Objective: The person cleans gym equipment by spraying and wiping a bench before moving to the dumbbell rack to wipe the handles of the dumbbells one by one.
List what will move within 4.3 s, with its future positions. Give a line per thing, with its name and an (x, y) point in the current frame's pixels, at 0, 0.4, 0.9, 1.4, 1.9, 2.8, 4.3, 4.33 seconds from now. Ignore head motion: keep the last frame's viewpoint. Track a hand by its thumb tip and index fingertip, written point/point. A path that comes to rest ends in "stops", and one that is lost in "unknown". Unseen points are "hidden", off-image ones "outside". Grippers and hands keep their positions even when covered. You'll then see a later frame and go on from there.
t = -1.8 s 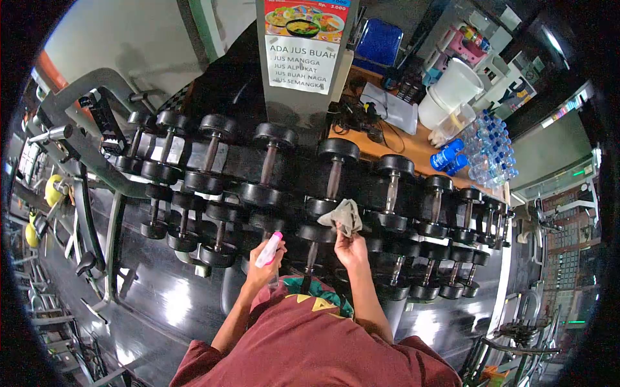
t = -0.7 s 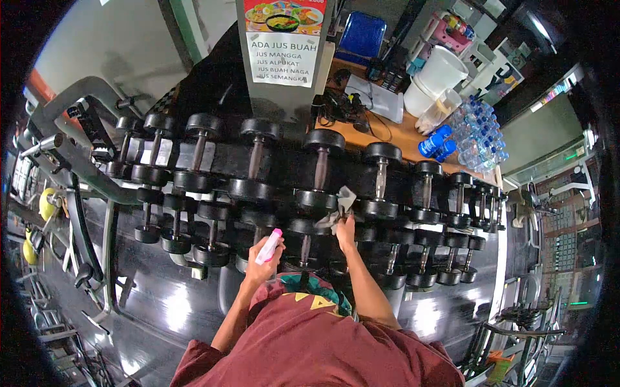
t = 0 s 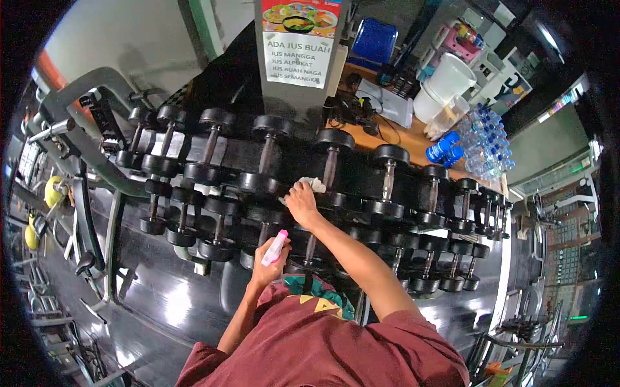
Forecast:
clear spray bottle with pink nozzle: (274, 255) (266, 269) (279, 281) (288, 272) (292, 259) (298, 279) (297, 287) (297, 286)
grey cleaning cloth: (308, 186) (306, 198) (348, 278) (344, 295) (357, 257) (290, 220) hidden hidden
left hand: (286, 249)/(288, 242) (277, 262)/(277, 257) (292, 273)/(292, 270) (301, 259)/(297, 258) (304, 247)/(299, 249) (308, 272)/(304, 273) (305, 281)/(304, 280) (305, 281)/(304, 280)
right hand: (290, 201)/(291, 198) (314, 208)/(305, 202) (350, 283)/(353, 278) (348, 301)/(350, 296) (360, 263)/(362, 259) (292, 232)/(289, 228) (338, 217)/(336, 216) (335, 214)/(333, 213)

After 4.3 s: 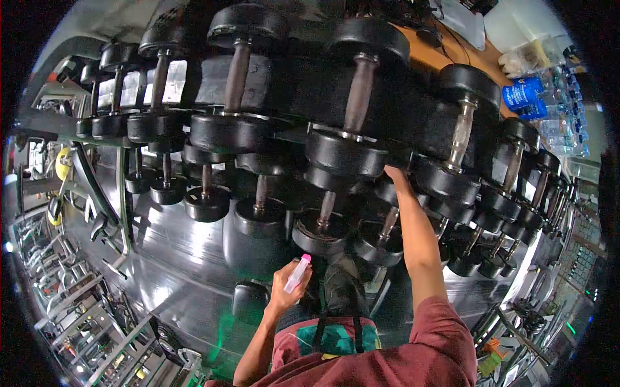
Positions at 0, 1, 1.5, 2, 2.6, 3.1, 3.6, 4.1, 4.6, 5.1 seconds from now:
clear spray bottle with pink nozzle: (296, 279) (296, 286) (302, 295) (295, 302) (285, 304) (291, 307) (291, 298) (299, 282) (297, 285) (293, 287)
grey cleaning cloth: hidden (300, 154) (352, 211) (335, 206) (305, 184) (357, 194) (337, 214) (404, 244) (340, 200) (318, 222)
left hand: (309, 272)/(308, 268) (307, 282)/(306, 276) (314, 291)/(313, 285) (306, 297)/(305, 292) (295, 301)/(294, 295) (302, 302)/(301, 295) (303, 292)/(301, 288) (309, 273)/(305, 273) (307, 276)/(305, 273) (303, 281)/(302, 277)
right hand: (366, 159)/(363, 155) (323, 168)/(321, 163) (359, 206)/(354, 203) (346, 204)/(342, 197) (328, 183)/(326, 181) (350, 201)/(355, 192) (349, 221)/(348, 209) (418, 252)/(420, 240) (334, 216)/(333, 203) (330, 223)/(331, 217)

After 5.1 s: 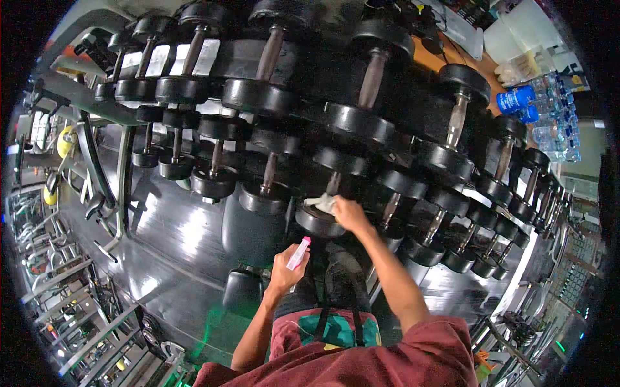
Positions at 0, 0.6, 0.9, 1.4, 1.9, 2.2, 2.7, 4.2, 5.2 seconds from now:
clear spray bottle with pink nozzle: (296, 260) (294, 263) (293, 265) (294, 270) (290, 279) (289, 277) (283, 280) (286, 302) (282, 303)
grey cleaning cloth: (323, 203) (304, 199) (355, 209) (332, 212) (301, 197) (358, 227) (387, 257) (346, 224) (332, 228)
left hand: (307, 254)/(306, 250) (305, 257)/(303, 253) (304, 260)/(303, 256) (306, 263)/(304, 261) (301, 273)/(300, 270) (299, 271)/(298, 269) (292, 274)/(291, 273) (296, 298)/(296, 295) (293, 301)/(292, 298)
right hand: (334, 204)/(335, 200) (314, 203)/(311, 196) (364, 200)/(362, 194) (347, 212)/(342, 204) (306, 200)/(303, 196) (369, 222)/(368, 214) (396, 265)/(399, 258) (339, 237)/(344, 226) (326, 242)/(326, 235)

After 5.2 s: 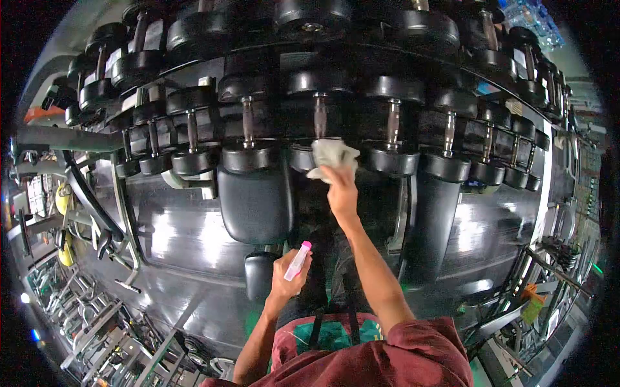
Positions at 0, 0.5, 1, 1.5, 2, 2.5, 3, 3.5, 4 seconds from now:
clear spray bottle with pink nozzle: (296, 266) (294, 266) (286, 270) (284, 274) (281, 282) (282, 286) (282, 312) (285, 314) (356, 286)
grey cleaning cloth: (332, 159) (321, 178) (314, 183) (315, 203) (296, 176) (355, 178) (426, 260) (419, 246) (459, 209)
left hand: (309, 259)/(308, 256) (305, 259)/(304, 257) (299, 262)/(297, 260) (295, 266)/(295, 265) (292, 276)/(291, 273) (295, 279)/(295, 277) (298, 309)/(299, 300) (307, 309)/(308, 298) (391, 268)/(384, 251)
right hand: (331, 177)/(328, 168) (341, 164)/(339, 160) (334, 165)/(331, 161) (327, 193)/(317, 187) (312, 162)/(308, 159) (362, 191)/(358, 180) (456, 264)/(441, 245) (418, 263)/(430, 236) (474, 212)/(465, 196)

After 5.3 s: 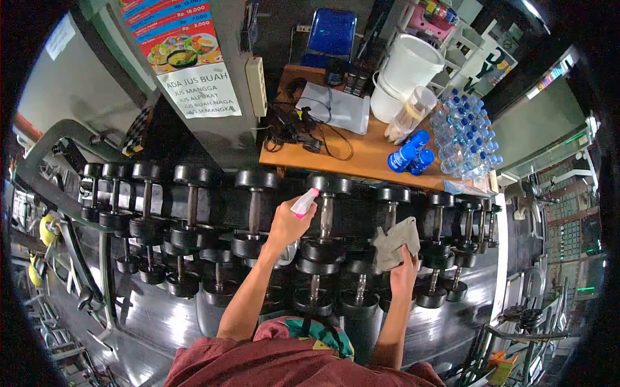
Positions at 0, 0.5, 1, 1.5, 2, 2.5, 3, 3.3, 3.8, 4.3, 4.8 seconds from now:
clear spray bottle with pink nozzle: (295, 222) (294, 227) (279, 258) (276, 253) (267, 259) (283, 266) (285, 260) (284, 262) (280, 271) (267, 270) (267, 273)
grey cleaning cloth: (396, 244) (326, 176) (354, 186) (313, 177) (327, 168) (337, 167) (297, 175) (333, 179) (343, 202) (286, 212) (337, 199)
left hand: (314, 205)/(311, 204) (309, 216)/(308, 213) (294, 250)/(295, 249) (291, 244)/(293, 242) (284, 251)/(285, 248) (300, 261)/(299, 259) (301, 254)/(302, 250) (300, 256)/(302, 254) (298, 264)/(299, 262) (285, 263)/(286, 258) (282, 265)/(283, 261)
right hand: (406, 247)/(407, 240) (328, 192)/(317, 176) (355, 193)/(359, 185) (299, 197)/(297, 194) (344, 180)/(339, 167) (340, 165)/(334, 162) (311, 175)/(305, 172) (347, 203)/(335, 192) (351, 199)/(347, 196) (302, 207)/(297, 201) (361, 206)/(357, 196)

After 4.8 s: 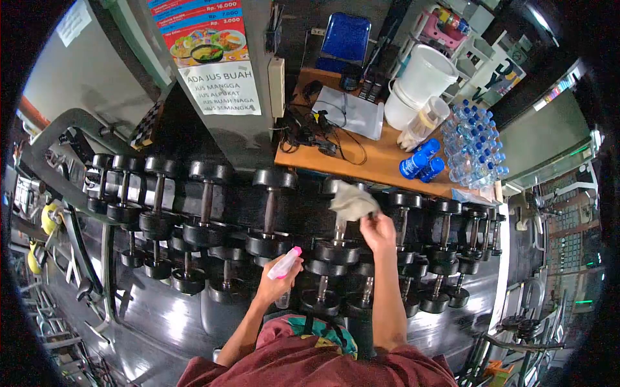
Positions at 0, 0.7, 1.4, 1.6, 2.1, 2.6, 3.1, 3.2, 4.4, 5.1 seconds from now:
clear spray bottle with pink nozzle: (284, 272) (310, 277) (315, 276) (309, 280) (300, 281) (294, 289) (307, 285) (310, 284) (283, 328) (291, 331)
grey cleaning cloth: (353, 202) (395, 257) (340, 213) (338, 228) (309, 220) (330, 240) (346, 233) (348, 233) (362, 250) (325, 237)
left hand: (300, 264)/(300, 261) (325, 268)/(321, 264) (328, 265)/(325, 263) (319, 272)/(316, 269) (313, 274)/(311, 270) (306, 284)/(305, 279) (321, 283)/(320, 277) (323, 281)/(323, 273) (296, 323)/(295, 317) (304, 325)/(303, 319)
right hand: (376, 209)/(372, 200) (417, 260)/(410, 250) (348, 226)/(341, 214) (351, 236)/(339, 227) (324, 233)/(319, 223) (349, 242)/(339, 234) (357, 242)/(357, 230) (361, 238)/(361, 226) (359, 264)/(364, 253) (306, 263)/(309, 260)

